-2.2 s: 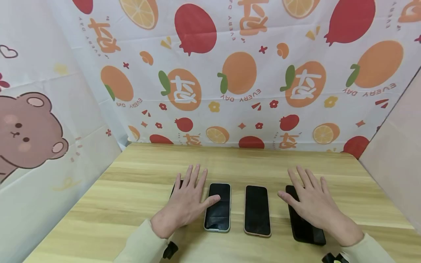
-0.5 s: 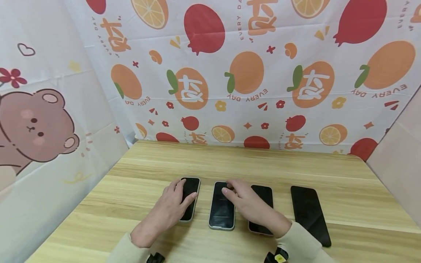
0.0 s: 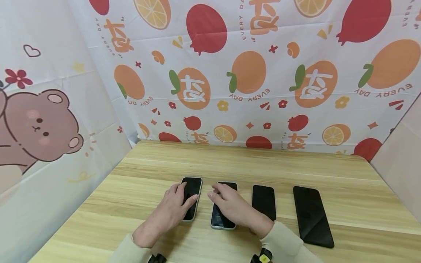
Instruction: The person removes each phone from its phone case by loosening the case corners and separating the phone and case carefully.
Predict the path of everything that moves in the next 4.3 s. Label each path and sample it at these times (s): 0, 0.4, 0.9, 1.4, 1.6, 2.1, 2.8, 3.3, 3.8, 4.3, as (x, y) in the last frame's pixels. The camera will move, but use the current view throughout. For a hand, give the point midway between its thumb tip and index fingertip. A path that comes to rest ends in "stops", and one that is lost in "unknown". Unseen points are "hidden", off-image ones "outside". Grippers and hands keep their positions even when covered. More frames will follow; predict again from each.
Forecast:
black-screen smartphone: (191, 198) (191, 198) (191, 198) (187, 198) (188, 197) (188, 197) (201, 197) (217, 201) (234, 204) (234, 200)
light blue phone case: (191, 199) (191, 199) (191, 199) (187, 200) (188, 198) (188, 198) (201, 198) (217, 202) (234, 204) (234, 201)
left hand: (178, 190) (178, 192) (176, 194) (170, 188) (175, 190) (176, 191) (190, 190) (204, 195) (222, 194) (223, 191)
right hand: (198, 190) (190, 192) (182, 196) (185, 196) (185, 196) (186, 196) (206, 182) (219, 184) (237, 181) (241, 177)

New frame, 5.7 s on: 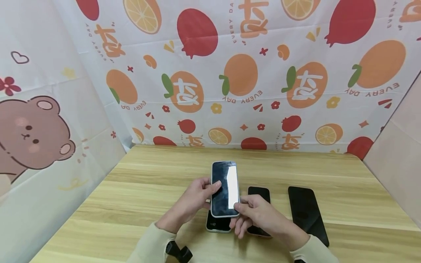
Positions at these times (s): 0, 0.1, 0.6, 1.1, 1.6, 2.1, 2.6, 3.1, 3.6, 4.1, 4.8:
black-screen smartphone: (225, 188) (225, 188) (226, 189) (225, 190) (224, 189) (224, 189) (226, 192) (225, 191) (229, 192) (230, 191) (232, 181)
light blue phone case: (225, 189) (225, 189) (226, 189) (225, 190) (224, 190) (224, 190) (226, 193) (224, 192) (222, 194) (215, 194) (205, 190)
left hand: (211, 185) (211, 187) (211, 187) (211, 188) (211, 189) (211, 189) (213, 191) (212, 191) (213, 192) (209, 191) (189, 190)
right hand: (219, 208) (220, 204) (223, 205) (223, 205) (222, 205) (222, 205) (227, 198) (228, 205) (225, 205) (229, 198) (231, 189)

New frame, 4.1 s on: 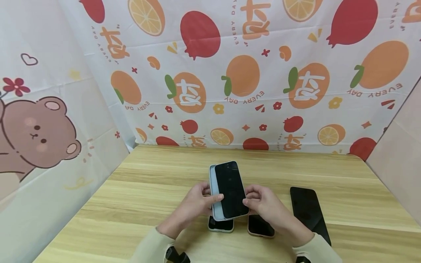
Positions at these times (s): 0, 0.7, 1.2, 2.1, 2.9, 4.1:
black-screen smartphone: (232, 190) (233, 181) (233, 174) (235, 167) stops
light blue phone case: (216, 193) (207, 189) (193, 194) (187, 200) stops
left hand: (211, 191) (191, 189) (177, 192) (170, 197) (168, 202) (192, 195)
right hand: (231, 198) (233, 188) (233, 179) (233, 172) (231, 178) (227, 187)

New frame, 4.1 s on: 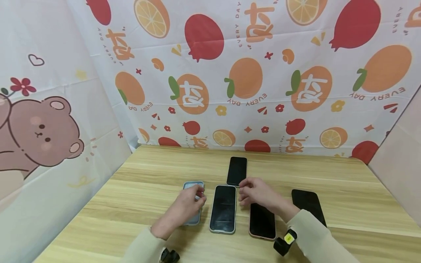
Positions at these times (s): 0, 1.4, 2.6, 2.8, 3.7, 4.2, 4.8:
black-screen smartphone: (223, 209) (224, 206) (227, 205) (231, 206) (242, 209) (244, 208) (240, 203)
light blue phone case: (223, 210) (224, 207) (227, 207) (231, 207) (242, 210) (244, 209) (240, 204)
left hand: (194, 196) (207, 195) (214, 194) (217, 195) (227, 196) (229, 196) (224, 193)
right hand: (229, 188) (229, 201) (231, 197) (234, 192) (243, 184) (245, 182) (239, 188)

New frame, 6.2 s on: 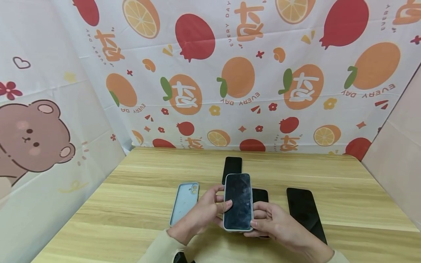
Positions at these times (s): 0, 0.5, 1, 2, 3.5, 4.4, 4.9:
black-screen smartphone: (238, 202) (237, 202) (237, 200) (239, 200) (241, 198) (259, 178) (258, 172)
light blue phone case: (238, 203) (237, 204) (237, 201) (238, 202) (229, 202) (221, 205) (219, 208)
left hand: (220, 194) (221, 196) (221, 194) (222, 197) (213, 195) (200, 198) (200, 202)
right hand: (236, 217) (235, 217) (234, 216) (240, 207) (241, 204) (257, 182) (256, 175)

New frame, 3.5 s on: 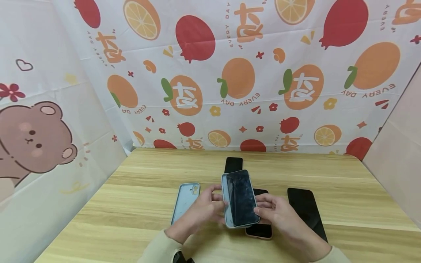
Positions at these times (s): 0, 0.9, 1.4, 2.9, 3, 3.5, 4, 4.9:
black-screen smartphone: (242, 198) (259, 178) (259, 172) stops
light blue phone case: (230, 202) (221, 205) (219, 208) stops
left hand: (214, 195) (201, 198) (201, 202) (201, 203) (203, 202) (221, 196) (235, 202) (243, 200)
right hand: (242, 204) (258, 182) (257, 175) (257, 178) (257, 180) (257, 197) (256, 202) (253, 201)

